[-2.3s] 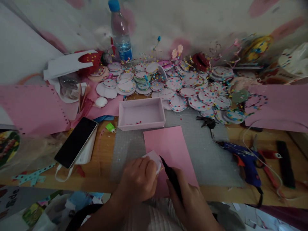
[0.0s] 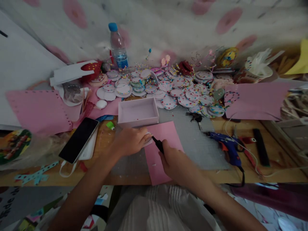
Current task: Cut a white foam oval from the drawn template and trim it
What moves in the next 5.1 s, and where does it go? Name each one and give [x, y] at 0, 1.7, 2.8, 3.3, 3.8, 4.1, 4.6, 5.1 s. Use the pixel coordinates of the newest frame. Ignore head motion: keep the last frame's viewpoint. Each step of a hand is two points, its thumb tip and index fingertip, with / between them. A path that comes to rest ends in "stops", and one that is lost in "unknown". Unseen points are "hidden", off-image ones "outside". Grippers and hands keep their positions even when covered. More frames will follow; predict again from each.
white foam piece with green oval outline: [147, 139] [147, 141] [154, 173] [154, 168] [144, 147] [145, 143] [150, 142] [150, 142]
black utility knife: [160, 146] [155, 150] [186, 147] [179, 140] [191, 138] [193, 139] [171, 152] [167, 152]
left hand: [150, 135]/[144, 138] [148, 134]/[142, 138] [152, 167]/[154, 159] [151, 156]/[153, 153] [141, 140]/[142, 137] [144, 145]/[147, 141] [148, 146]/[148, 146] [145, 145]/[148, 147]
right hand: [163, 153]/[162, 152] [162, 161]/[157, 154] [167, 163]/[168, 172] [175, 153]/[172, 157] [192, 142]/[193, 135] [191, 145]/[189, 134] [169, 156]/[166, 150] [166, 156]/[165, 156]

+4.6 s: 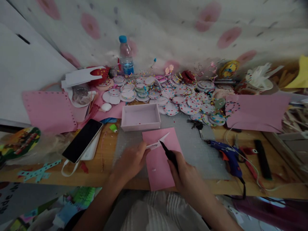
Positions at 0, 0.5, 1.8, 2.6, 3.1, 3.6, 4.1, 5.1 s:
white foam piece with green oval outline: [152, 146] [152, 147] [158, 148] [151, 144] [157, 155] [143, 166] [143, 170] [145, 178]
black utility knife: [171, 157] [168, 157] [168, 157] [163, 151] [169, 165] [169, 175] [176, 162] [187, 150]
left hand: [149, 150]/[149, 150] [147, 149]/[149, 151] [149, 151]/[153, 154] [146, 146]/[147, 147] [144, 161]/[150, 165] [144, 162]/[142, 163] unknown
right hand: [170, 161]/[166, 155] [166, 161]/[166, 161] [169, 165]/[168, 164] [162, 157]/[160, 156] [171, 172]/[167, 171] [171, 176]/[165, 174] [172, 163]/[170, 159] [159, 165]/[168, 178]

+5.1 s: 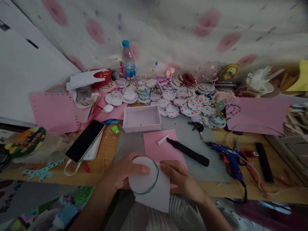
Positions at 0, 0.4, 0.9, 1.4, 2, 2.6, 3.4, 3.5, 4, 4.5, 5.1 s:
white foam piece with green oval outline: [146, 178] [144, 185] [150, 180] [128, 163] [147, 147] [146, 148] [147, 147] [147, 148] [137, 162] [147, 147] [144, 149]
black utility knife: [189, 153] [189, 153] [189, 153] [189, 153] [184, 149] [158, 159] [157, 157] [160, 159] [186, 151] [189, 153] [189, 153]
small white foam offcut: hidden hidden [170, 166] [192, 139] [194, 132] stops
left hand: [151, 170]/[151, 166] [156, 176]/[154, 171] [152, 169]/[153, 165] [127, 155]/[128, 150] [144, 150]/[145, 148] [144, 151]/[145, 151] [143, 151]/[144, 153] [142, 151]/[143, 152] [141, 155]/[141, 153] [146, 143]/[149, 139] [144, 148]/[148, 144]
right hand: [159, 165]/[168, 178] [157, 163]/[163, 176] [169, 157]/[170, 176] [190, 145]/[191, 136] [185, 154]/[182, 152] [160, 166]/[157, 160] [162, 169]/[158, 166] [163, 165]/[162, 163] [186, 154]/[189, 150] [159, 140]/[158, 147] [154, 142]/[158, 151]

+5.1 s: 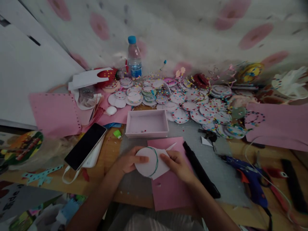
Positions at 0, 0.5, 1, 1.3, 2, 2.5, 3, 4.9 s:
white foam piece with green oval outline: [148, 162] [149, 168] [140, 171] [146, 155] [152, 164] [151, 201] [149, 198] [139, 164]
black utility knife: [201, 171] [201, 171] [201, 171] [201, 171] [198, 171] [207, 184] stops
large curved white foam offcut: hidden [163, 171] [183, 175] [180, 156] [216, 168] stops
left hand: [149, 160]/[152, 155] [148, 164]/[152, 160] [141, 166]/[147, 164] [146, 151]/[150, 147] [156, 159]/[156, 153] [164, 192]/[161, 185] [161, 186]/[158, 180] [137, 150]/[140, 156]
right hand: [160, 155]/[164, 165] [162, 160]/[165, 171] [180, 157]/[177, 170] [185, 152]/[183, 160] [199, 173]/[196, 184] [169, 186]/[175, 200] [168, 182]/[172, 200] [212, 196]/[203, 191]

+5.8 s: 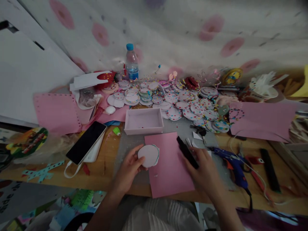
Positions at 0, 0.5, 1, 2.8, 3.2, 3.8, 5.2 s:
white foam piece with green oval outline: [149, 156] [148, 165] [152, 166] [149, 168] [148, 170] [158, 144] [155, 143]
black utility knife: [189, 155] [182, 158] [164, 180] [164, 175] [182, 161] [176, 140] [164, 147]
left hand: [146, 157]/[143, 146] [148, 160]/[150, 160] [152, 154]/[151, 165] [152, 156]/[151, 167] [147, 154]/[147, 162] [163, 143]/[163, 136] [164, 153]/[164, 140]
right hand: [186, 155]/[190, 148] [181, 161]/[177, 154] [162, 186]/[161, 176] [160, 184]/[159, 170] [176, 159]/[174, 157] [165, 137]/[167, 142] [161, 154]/[164, 153]

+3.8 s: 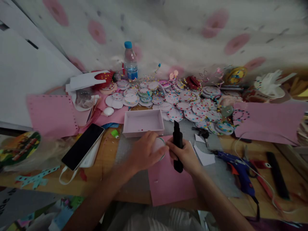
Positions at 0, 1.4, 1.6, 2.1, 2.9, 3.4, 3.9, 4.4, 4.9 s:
black utility knife: [178, 147] [165, 154] [166, 153] [166, 152] [181, 147] [177, 150] [177, 151] [168, 151] [166, 154]
left hand: [164, 148]/[164, 140] [164, 158]/[165, 144] [163, 155]/[165, 139] [162, 153]/[165, 141] [162, 159]/[163, 136] [164, 162]/[162, 134] [167, 166]/[163, 134] [156, 158]/[164, 138] [160, 155]/[165, 134]
right hand: [166, 142]/[168, 147] [161, 159]/[165, 158] [162, 157]/[166, 157] [161, 157]/[167, 156] [172, 144]/[171, 149] [167, 145]/[168, 150] [168, 145]/[170, 151] [164, 156]/[164, 153] [162, 158]/[163, 156]

